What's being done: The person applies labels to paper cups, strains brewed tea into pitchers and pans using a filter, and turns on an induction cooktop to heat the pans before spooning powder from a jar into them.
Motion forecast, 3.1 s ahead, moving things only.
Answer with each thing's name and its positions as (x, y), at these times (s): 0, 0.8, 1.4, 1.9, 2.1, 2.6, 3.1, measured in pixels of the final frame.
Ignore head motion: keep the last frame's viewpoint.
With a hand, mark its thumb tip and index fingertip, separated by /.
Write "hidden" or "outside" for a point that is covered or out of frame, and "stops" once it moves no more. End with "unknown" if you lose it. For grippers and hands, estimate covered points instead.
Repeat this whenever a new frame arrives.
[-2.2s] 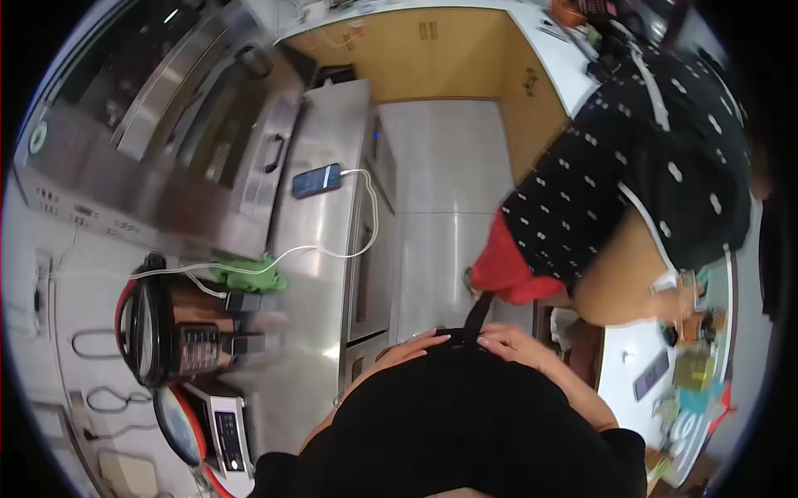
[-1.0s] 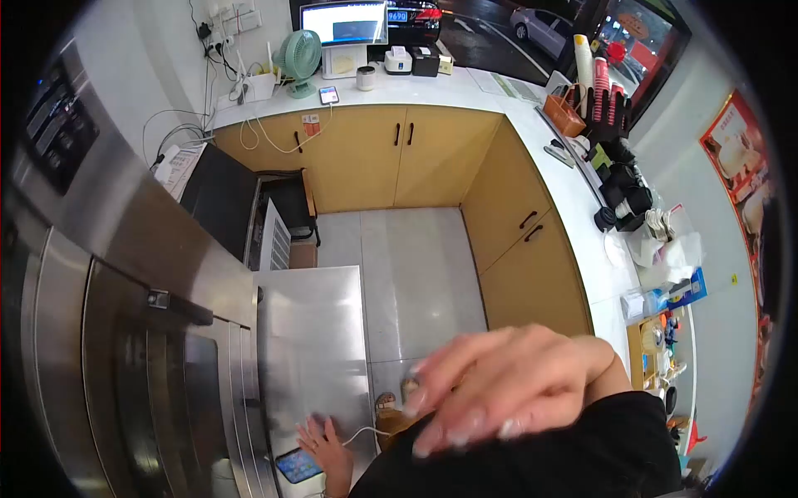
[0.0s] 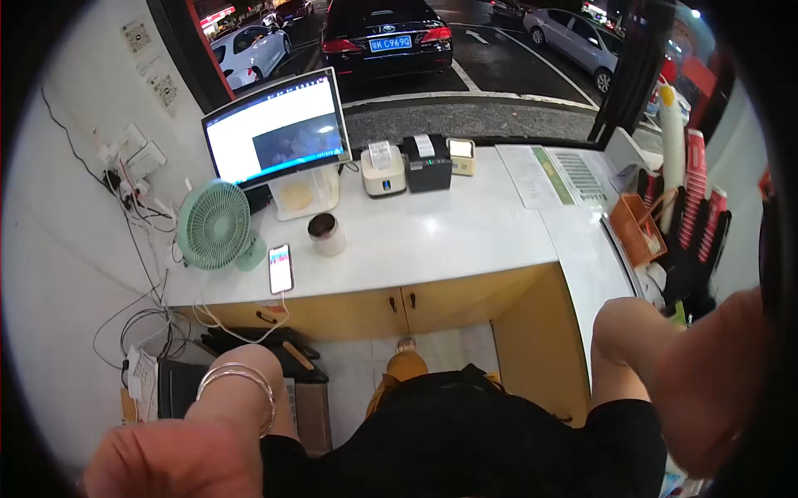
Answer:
white printed receipt: (380, 154) (381, 147) (442, 223) (605, 265) (601, 285) (608, 289) (612, 283)
right hand: (696, 336)/(703, 285) (382, 144)/(394, 134) (450, 220)/(441, 202) (627, 260)/(636, 256) (643, 299)/(649, 286) (639, 298)/(644, 291) (636, 341)/(637, 324)

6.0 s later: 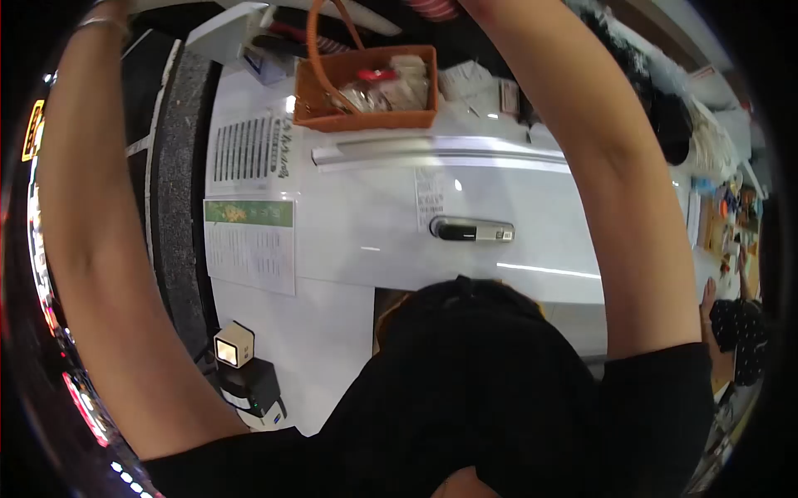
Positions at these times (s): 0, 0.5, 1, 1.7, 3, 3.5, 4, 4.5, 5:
red paper cup: hidden hidden (328, 315) (306, 237) stops

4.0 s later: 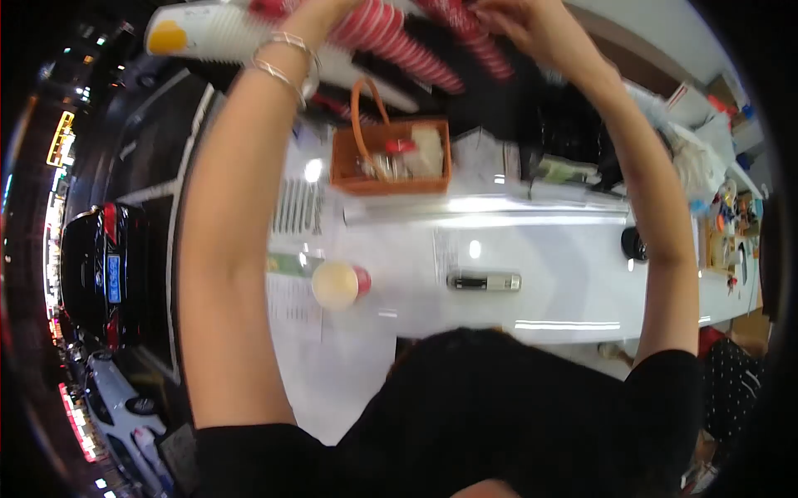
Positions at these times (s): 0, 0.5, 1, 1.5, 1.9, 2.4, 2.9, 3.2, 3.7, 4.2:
red paper cup: hidden hidden hidden (401, 35) (381, 372) (307, 367) (265, 447) stops
red paper cup: hidden outside outside (291, 53) (392, 385) (327, 412) (316, 432) stops
small white printed label: hidden hidden hidden hidden hidden (241, 428) (241, 428) (240, 424) (234, 444) (234, 448)

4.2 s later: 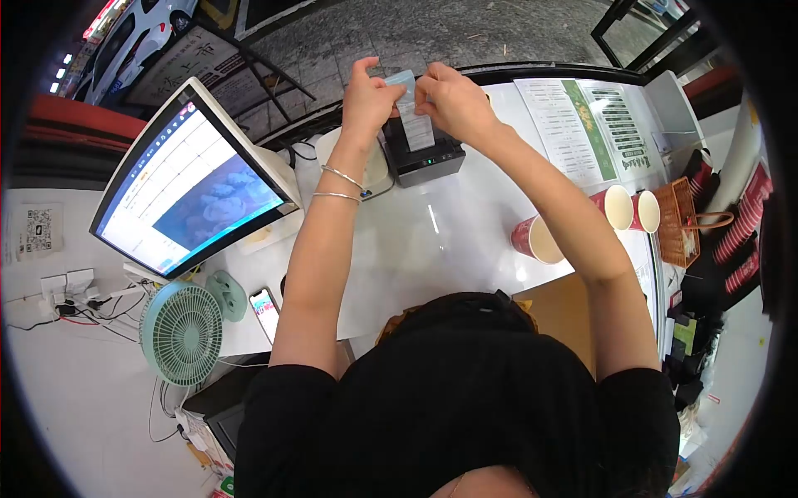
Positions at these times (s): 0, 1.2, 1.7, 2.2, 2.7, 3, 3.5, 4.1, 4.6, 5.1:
small white printed label: (410, 107) (410, 107) (404, 110) (408, 113) (408, 119) (428, 124) (466, 136) (519, 156) (591, 224) (605, 259)
light blue label backing strip: (407, 98) (405, 98) (398, 99) (399, 100) (396, 102) (397, 98) (394, 108) (409, 118) stops
left hand: (405, 90)/(377, 64) (401, 89)/(375, 64) (397, 90)/(373, 70) (397, 94)/(381, 77) (397, 100)/(381, 82) (401, 103)/(381, 81) (387, 94)/(365, 75) (503, 164)/(499, 154) (586, 228)/(582, 221) (555, 250)/(558, 240)
right hand: (421, 106)/(425, 97) (420, 109)/(424, 104) (413, 111)/(400, 100) (418, 114)/(402, 105) (419, 118)/(403, 110) (419, 119)/(404, 112) (421, 127)/(420, 123) (534, 157)/(528, 128) (597, 229)/(589, 230) (610, 259)/(607, 259)

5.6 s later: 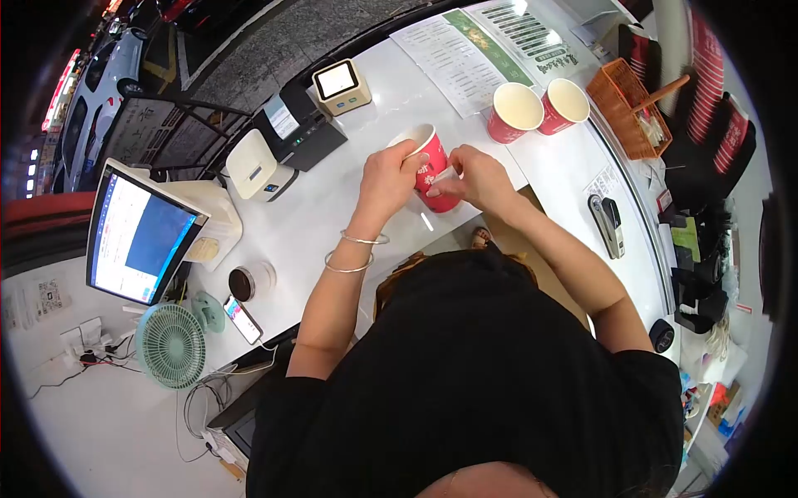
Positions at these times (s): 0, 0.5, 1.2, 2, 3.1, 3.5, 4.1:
red paper cup: (514, 113) (514, 113) (514, 113) (514, 113) (505, 116) (496, 106) (491, 125)
red paper cup: (429, 169) (413, 184) stops
small white printed label: (282, 121) (282, 121) (279, 115) (275, 118) (510, 132) hidden hidden
light blue label backing strip: (279, 117) (279, 117) (273, 105) (264, 101) (278, 115) stops
left hand: (420, 158)/(416, 158) (406, 213)/(412, 201) (270, 93)/(274, 96) (270, 108)/(253, 103) (504, 94)/(498, 95) (482, 117)/(486, 110) (261, 123)/(257, 125)
right hand: (435, 191)/(455, 166) (414, 210)/(406, 171) (290, 113)/(285, 97) (279, 114)/(275, 107) (513, 130)/(529, 104) (476, 134)/(482, 105) (537, 151)/(535, 130)

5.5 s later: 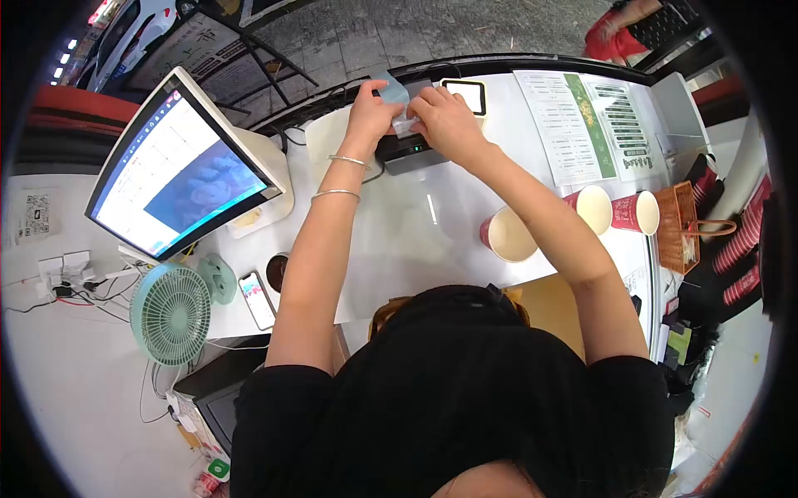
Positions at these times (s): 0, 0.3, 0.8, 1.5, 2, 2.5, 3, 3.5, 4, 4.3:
red paper cup: (635, 213) (635, 213) (635, 213) (635, 213) (638, 214) (639, 248) (613, 285) (479, 297) (469, 245) (538, 394)
red paper cup: (589, 209) (589, 209) (589, 209) (589, 209) (589, 209) (589, 209) (589, 209) (584, 211) (548, 250) (559, 411)
red paper cup: (507, 233) (507, 233) (507, 233) (507, 233) (507, 233) (507, 233) (507, 233) (507, 233) (537, 219) (577, 396)
small white printed label: (405, 126) (406, 125) (403, 125) (409, 143) (675, 271) (662, 277) (631, 308) hidden hidden hidden
light blue label backing strip: (395, 97) (397, 97) (393, 96) (398, 105) (403, 113) (403, 113) (403, 113) (403, 113) (403, 113) hidden
left hand: (403, 107)/(386, 87) (403, 108)/(388, 85) (402, 109)/(387, 88) (392, 101)/(376, 78) (640, 231)/(651, 225) (675, 248)/(665, 242) (645, 281)/(635, 281) (491, 331)/(493, 328) (485, 292)/(480, 287) (545, 422)/(550, 421)
right hand: (416, 123)/(418, 115) (417, 121)/(419, 117) (416, 125)/(416, 115) (433, 148)/(436, 138) (679, 281)/(687, 274) (667, 277)/(675, 269) (645, 298)/(641, 264) (582, 239)/(588, 208) (533, 260)/(538, 254) (558, 420)/(561, 414)

